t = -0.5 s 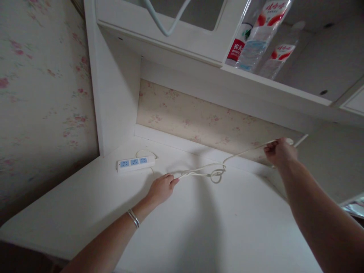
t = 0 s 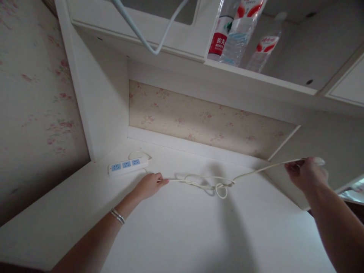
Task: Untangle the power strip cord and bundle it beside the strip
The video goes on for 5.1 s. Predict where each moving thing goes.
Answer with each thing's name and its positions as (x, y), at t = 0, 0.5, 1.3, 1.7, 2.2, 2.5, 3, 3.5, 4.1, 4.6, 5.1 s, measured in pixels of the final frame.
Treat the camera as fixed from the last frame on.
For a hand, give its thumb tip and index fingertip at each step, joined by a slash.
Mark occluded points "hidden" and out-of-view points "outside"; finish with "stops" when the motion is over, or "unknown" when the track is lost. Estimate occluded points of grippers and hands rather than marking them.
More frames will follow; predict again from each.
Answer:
white power cord with plug: (220, 187) (207, 186) (183, 178) (184, 180) (182, 187) (180, 194) (188, 190) (220, 176) (215, 185) (183, 188) (173, 196)
right hand: (307, 159)/(305, 159) (291, 153)/(286, 155) (170, 133)/(174, 136) (178, 147)/(179, 148) (188, 170)/(181, 161) (191, 181)/(183, 180) (208, 154)/(202, 160) (251, 158)/(249, 161) (235, 162)/(231, 167) (176, 160)/(176, 161) (180, 166)/(174, 161)

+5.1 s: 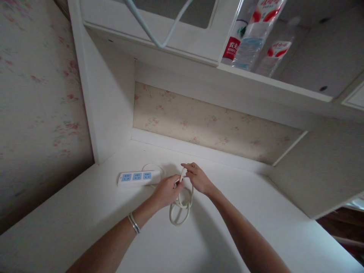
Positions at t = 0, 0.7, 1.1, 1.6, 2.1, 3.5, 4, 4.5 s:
white power cord with plug: (181, 203) (180, 207) (182, 207) (180, 211) (179, 214) (184, 221) (186, 221) (213, 203)
left hand: (182, 182)/(183, 186) (182, 180)/(187, 174) (183, 183)/(187, 179) (182, 182)/(185, 181) (185, 185)/(187, 184) (186, 188)/(187, 194) (192, 189)/(193, 195) (187, 181)/(186, 190)
right hand: (187, 171)/(180, 166) (191, 182)/(188, 177) (195, 194)/(189, 185) (193, 205)/(185, 194) (198, 203)/(191, 195) (205, 199)/(203, 186) (204, 187)/(197, 188) (241, 183)/(231, 185)

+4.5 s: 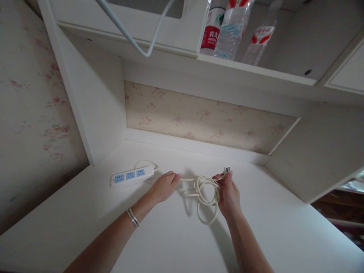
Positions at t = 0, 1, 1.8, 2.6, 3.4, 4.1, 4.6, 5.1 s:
white power cord with plug: (205, 194) (186, 206) (168, 192) (169, 198) (174, 194) (177, 186) (178, 193) (183, 191)
left hand: (179, 175)/(179, 184) (169, 170)/(170, 177) (177, 182)/(180, 181) (174, 184)/(175, 185) (175, 176)/(179, 167) (173, 174)/(174, 168) (180, 179)/(181, 186) (178, 173)/(175, 186)
right hand: (230, 173)/(222, 176) (198, 186)/(197, 186) (172, 170)/(176, 170) (183, 181)/(173, 173) (184, 181)/(178, 175) (185, 182)/(183, 168) (179, 188)/(177, 184) (199, 185)/(196, 187)

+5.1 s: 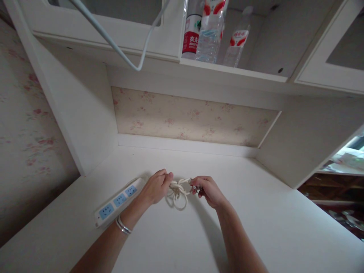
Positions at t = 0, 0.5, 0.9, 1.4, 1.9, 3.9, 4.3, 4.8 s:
white power cord with plug: (179, 191) (192, 197) (198, 210) (226, 199) (201, 219) (180, 196) (173, 200) (170, 205)
white power strip with blue sockets: (120, 200) (119, 201) (122, 200) (129, 194) (129, 194) hidden (142, 173) (146, 174)
left hand: (172, 175)/(170, 187) (171, 176)/(167, 183) (169, 181)/(162, 187) (170, 181)/(165, 191) (166, 173)/(166, 181) (186, 182)/(186, 174) (180, 192)/(181, 187) (180, 198)/(178, 185)
right hand: (193, 183)/(191, 186) (218, 193)/(215, 194) (234, 212)/(226, 215) (254, 190)/(245, 184) (215, 200)/(213, 200) (185, 162)/(188, 162) (175, 171)/(171, 169) (185, 191)/(171, 176)

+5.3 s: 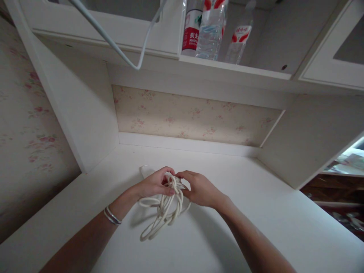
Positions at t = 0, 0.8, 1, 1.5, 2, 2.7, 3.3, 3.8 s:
white power cord with plug: (167, 203) (159, 190) (161, 189) (168, 175) (190, 160) (189, 170) (164, 160) (162, 161)
white power strip with blue sockets: (147, 172) (165, 170) (157, 178) (167, 169) (176, 160) (134, 202) (129, 179) hidden
left hand: (175, 193)/(175, 177) (171, 187)/(174, 184) (180, 188)/(177, 192) (180, 179)/(181, 185) (180, 175)/(184, 174) (167, 176)/(166, 181) (143, 159)/(142, 161) unknown
right hand: (182, 192)/(174, 178) (177, 203)/(175, 196) (177, 203)/(168, 196) (190, 179)/(186, 174) (212, 157)/(207, 159) (209, 153)/(207, 155) unknown

